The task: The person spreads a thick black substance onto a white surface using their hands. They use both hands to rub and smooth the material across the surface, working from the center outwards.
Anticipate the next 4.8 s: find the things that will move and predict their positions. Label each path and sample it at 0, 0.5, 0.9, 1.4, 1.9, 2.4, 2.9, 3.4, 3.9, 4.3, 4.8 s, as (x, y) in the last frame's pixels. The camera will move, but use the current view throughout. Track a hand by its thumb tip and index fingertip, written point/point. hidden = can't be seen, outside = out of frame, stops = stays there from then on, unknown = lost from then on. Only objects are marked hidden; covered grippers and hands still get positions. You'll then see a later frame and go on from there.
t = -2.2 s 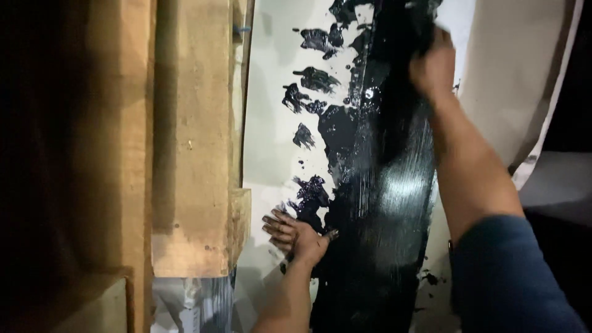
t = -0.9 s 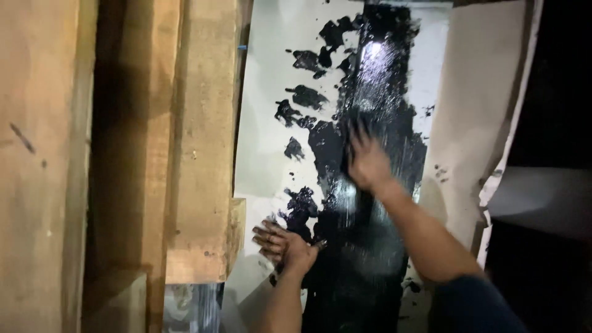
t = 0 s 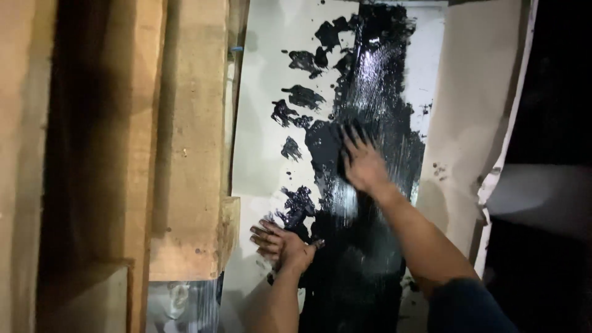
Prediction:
black ink-soaked rag: (354, 135) (357, 140) (350, 149) (367, 145) (372, 151) (398, 127) (402, 101) (391, 105) (379, 109) (381, 76) (389, 40)
left hand: (312, 245)/(258, 223) (309, 247)/(258, 223) (311, 249)/(258, 226) (315, 249)/(259, 227) (311, 248)/(256, 227) (315, 244)/(259, 227) (319, 240)/(262, 228) (314, 247)/(254, 239) (319, 243)/(260, 235) (323, 245)/(265, 234) (330, 251)/(272, 236)
right hand: (343, 148)/(341, 126) (345, 155)/(343, 135) (341, 161)/(338, 140) (354, 156)/(361, 134) (360, 167)/(368, 141) (377, 145)/(392, 118) (380, 115)/(393, 92) (378, 181)/(391, 173) (364, 129)/(373, 101) (362, 94)/(373, 64) (361, 59)/(379, 37)

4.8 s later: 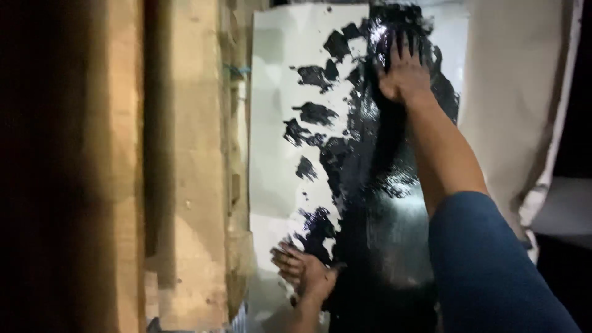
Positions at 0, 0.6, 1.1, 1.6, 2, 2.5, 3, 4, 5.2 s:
black ink-soaked rag: (403, 42) (387, 69) (396, 49) (396, 41) (378, 50) (402, 84) (423, 45) (427, 50) (393, 161)
left hand: (339, 259)/(281, 243) (337, 253)/(279, 240) (334, 255)/(279, 240) (340, 255)/(283, 241) (338, 254)/(281, 240) (334, 252)/(276, 240) (332, 249)/(275, 236) (334, 249)/(277, 235) (324, 248)/(269, 229)
right hand: (372, 64)/(392, 38) (358, 92)/(373, 62) (368, 70)/(387, 44) (385, 64)/(395, 36) (366, 75)/(367, 51) (387, 99)/(398, 70) (401, 74)/(417, 48) (402, 79)/(419, 53) (377, 184)/(386, 151)

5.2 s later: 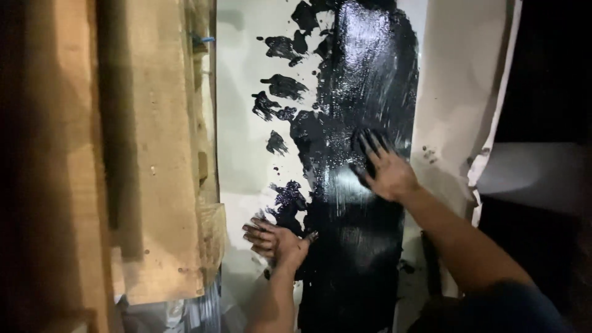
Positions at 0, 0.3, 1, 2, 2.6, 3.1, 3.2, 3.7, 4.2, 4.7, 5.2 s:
black ink-soaked rag: (370, 145) (393, 82) (374, 157) (386, 127) (406, 49) (369, 84) (354, 139) (350, 155) (364, 169) (384, 167) (388, 180)
left hand: (308, 237)/(252, 221) (311, 227)/(254, 215) (306, 228)/(250, 221) (310, 233)/(253, 221) (317, 224)/(257, 213) (313, 231)/(257, 221) (311, 235)/(256, 224) (314, 235)/(254, 220) (311, 236)/(254, 220) (311, 238)/(254, 220) (303, 238)/(252, 219)
right hand: (357, 169)/(364, 137) (372, 117)/(386, 84) (354, 178)/(355, 152) (372, 157)/(380, 142) (377, 78)/(395, 52) (347, 109)/(362, 78) (340, 160)/(347, 133) (346, 180)/(344, 152) (363, 194)/(360, 170) (372, 177)/(379, 165) (374, 207)/(382, 178)

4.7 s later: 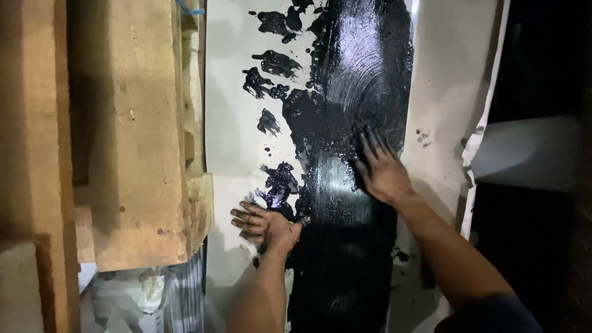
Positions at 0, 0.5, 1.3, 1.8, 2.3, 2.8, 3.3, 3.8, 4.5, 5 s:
black ink-soaked rag: (370, 141) (375, 159) (392, 21) outside outside outside outside (350, 34) outside (338, 20)
left hand: (298, 223)/(239, 203) (290, 224)/(237, 202) (308, 214)/(246, 206) (310, 217)/(250, 207) (303, 229)/(254, 211) (298, 230)/(254, 208) (301, 227)/(252, 209) (310, 219)/(249, 206) (296, 223)/(246, 204) (303, 217)/(244, 202)
right hand: (357, 151)/(365, 140) (362, 187)/(370, 157) (368, 44)/(385, 19) (376, 1)/outside (367, 5)/outside outside (337, 31)/(335, 8) (347, 71)/(344, 35) (330, 35)/(332, 8) (334, 65)/(330, 31)

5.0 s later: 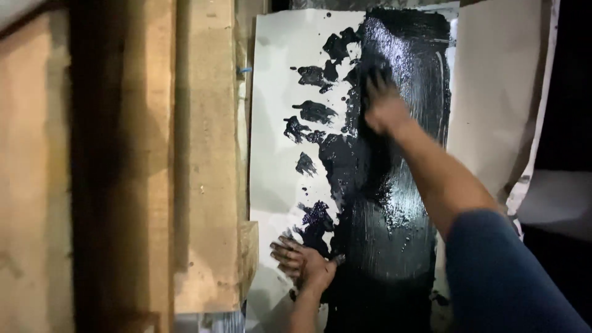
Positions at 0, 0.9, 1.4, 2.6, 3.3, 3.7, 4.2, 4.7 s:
black ink-soaked rag: (376, 78) (373, 123) (377, 185) (390, 193) (387, 189) (385, 192) (379, 204) (375, 198)
left hand: (337, 260)/(281, 244) (329, 263)/(275, 241) (323, 261)/(274, 243) (335, 252)/(283, 238) (332, 249)/(281, 238) (325, 259)/(280, 237) stops
right hand: (371, 119)/(368, 86) (363, 163)/(361, 137) (369, 208)/(365, 186) (377, 227)/(378, 199) (376, 207)/(380, 183) (371, 220)/(372, 189) (368, 227)/(368, 200) (367, 229)/(366, 198)

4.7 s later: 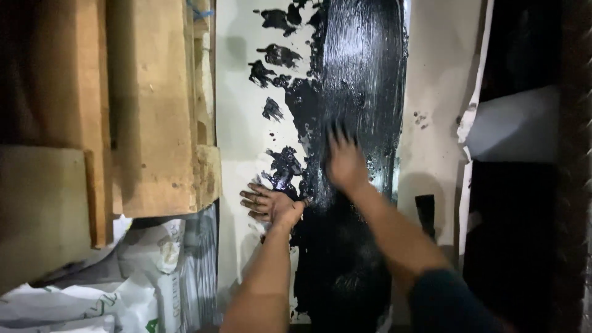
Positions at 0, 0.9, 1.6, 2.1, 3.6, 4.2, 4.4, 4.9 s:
black ink-soaked rag: (338, 135) (334, 176) (341, 150) (334, 163) (343, 158) (365, 186) (364, 187) (359, 179)
right hand: (331, 167)/(329, 137) (330, 200)/(324, 173) (328, 183)/(325, 155) (322, 198)/(319, 172) (324, 192)/(328, 170) (344, 204)/(356, 180) (341, 205)/(353, 182) (340, 199)/(350, 172)

